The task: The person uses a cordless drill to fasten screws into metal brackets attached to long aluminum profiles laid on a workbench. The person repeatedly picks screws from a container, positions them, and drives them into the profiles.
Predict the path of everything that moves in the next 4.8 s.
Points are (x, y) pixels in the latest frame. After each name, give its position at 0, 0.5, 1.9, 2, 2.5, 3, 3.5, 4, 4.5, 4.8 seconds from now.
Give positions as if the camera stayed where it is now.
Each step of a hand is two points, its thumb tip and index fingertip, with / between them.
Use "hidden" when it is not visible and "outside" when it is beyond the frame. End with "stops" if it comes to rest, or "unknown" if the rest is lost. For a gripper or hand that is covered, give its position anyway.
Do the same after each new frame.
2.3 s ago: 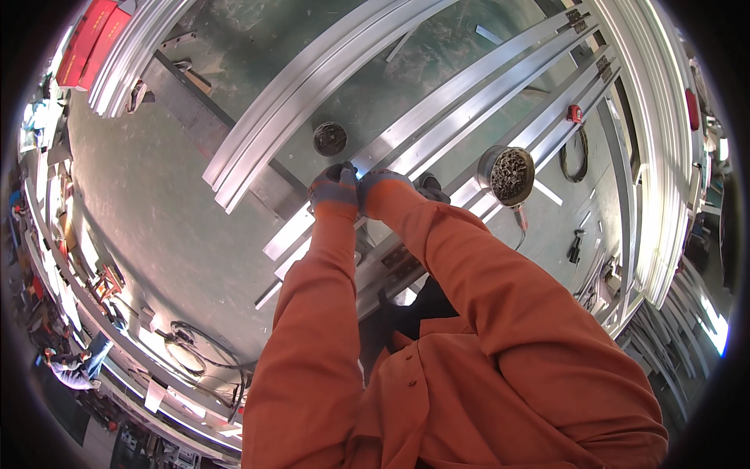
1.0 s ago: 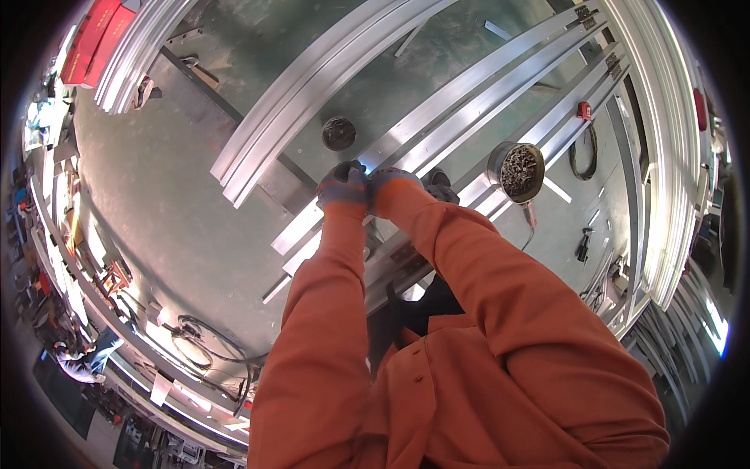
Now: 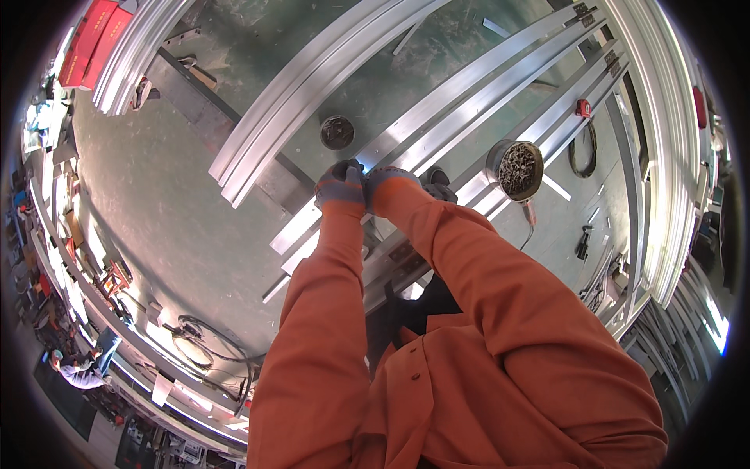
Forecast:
dark gray cordless drill: (356, 172) (357, 172) (356, 172) (356, 172) (370, 167) (379, 150) (432, 179) (455, 195) (440, 191) (436, 202)
left hand: (348, 167)/(350, 165) (347, 168)/(349, 166) (348, 169)/(348, 167) (349, 168)/(349, 166) (370, 161)/(363, 165) (298, 253)/(301, 248) (311, 250)/(296, 242) (317, 245)/(299, 240) (315, 244)/(299, 238) (321, 248)/(304, 238)
right hand: (363, 190)/(373, 187) (365, 190)/(374, 189) (374, 197)/(377, 189) (372, 195)/(375, 187) (378, 192)/(388, 185) (390, 175)/(394, 172) (435, 199)/(443, 201) (460, 211)/(446, 202) (444, 206)/(442, 197) (443, 218)/(442, 201)

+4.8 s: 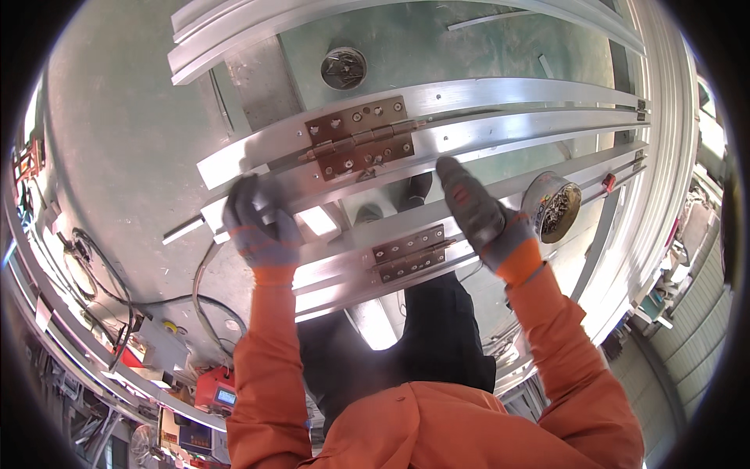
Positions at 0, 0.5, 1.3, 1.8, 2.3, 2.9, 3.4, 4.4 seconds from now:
dark gray cordless drill: (471, 204) (436, 320) (476, 315) (468, 310) (433, 313) (427, 281) (421, 254) (408, 235)
left hand: (280, 203)/(259, 174) (381, 273)/(383, 269) (330, 171)/(318, 148) (229, 200)/(225, 193) (236, 221)/(228, 205) (319, 215)/(331, 192) (327, 196)/(325, 174) (320, 164)/(320, 153)
right hand: (475, 229)/(478, 207) (438, 332)/(434, 317) (477, 321)/(474, 311) (464, 327)/(463, 314) (424, 327)/(426, 310) (414, 314)/(396, 287) (411, 285)/(393, 261) (397, 265)/(383, 236)

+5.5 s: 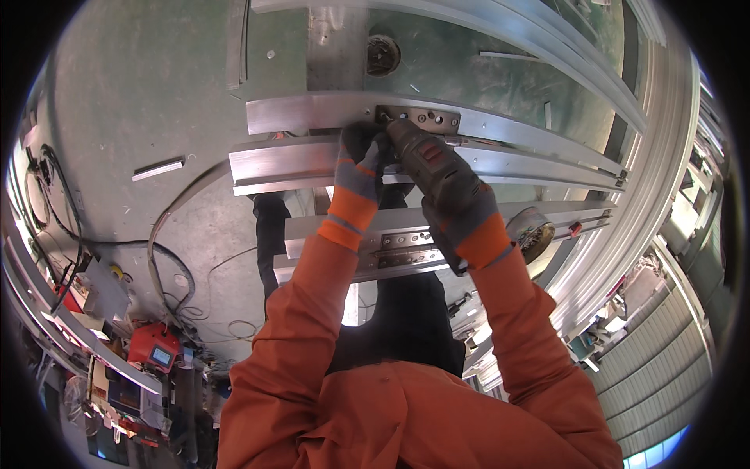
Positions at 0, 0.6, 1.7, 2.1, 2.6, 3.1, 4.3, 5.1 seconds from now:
dark gray cordless drill: (434, 164) (442, 139) (444, 138) (438, 136) (431, 146) (411, 127) (392, 150) (384, 135)
left hand: (386, 140)/(377, 128) (516, 132)/(490, 136) (516, 141)/(493, 144) (506, 150)/(488, 139) (474, 168)/(470, 145) (436, 132)/(423, 119) (408, 141)/(391, 128) (403, 122)/(381, 120)
right hand: (425, 204)/(430, 173) (469, 181)/(464, 151) (457, 180)/(452, 141) (463, 191)/(457, 154) (447, 192)/(439, 164) (396, 171)/(409, 160) (374, 196)/(366, 182) (366, 188)/(361, 168)

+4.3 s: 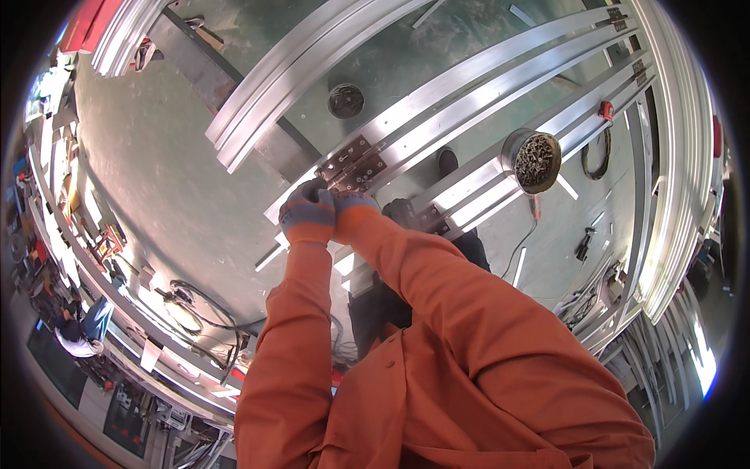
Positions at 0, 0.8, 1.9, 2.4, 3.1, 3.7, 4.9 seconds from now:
dark gray cordless drill: (327, 195) (316, 191) (317, 194) (312, 192) (312, 190) stops
left hand: (321, 189)/(318, 185) (309, 185)/(309, 186) (310, 192)/(311, 190) (309, 181)/(306, 187) stops

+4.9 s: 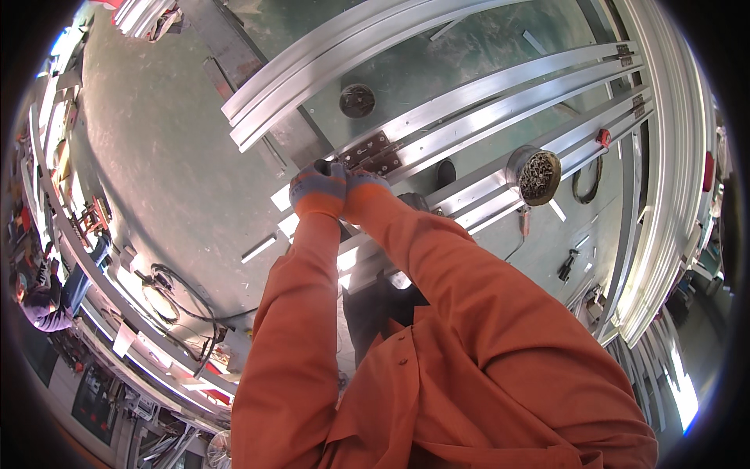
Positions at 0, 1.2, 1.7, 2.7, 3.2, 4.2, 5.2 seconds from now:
dark gray cordless drill: (332, 174) (349, 171) (364, 174) (365, 164) (386, 149) (480, 222) (443, 220)
left hand: (333, 164)/(327, 169) (346, 174)/(330, 155) (362, 189)/(348, 172) (358, 191)/(344, 172) (339, 215)/(324, 205) (372, 179)/(374, 170) (378, 186)/(395, 187)
right hand: (339, 203)/(345, 195) (358, 185)/(358, 176) (399, 203)/(391, 192) (412, 203)/(401, 189) (386, 186)/(380, 167) (465, 249)/(470, 224) (433, 252)/(432, 219)

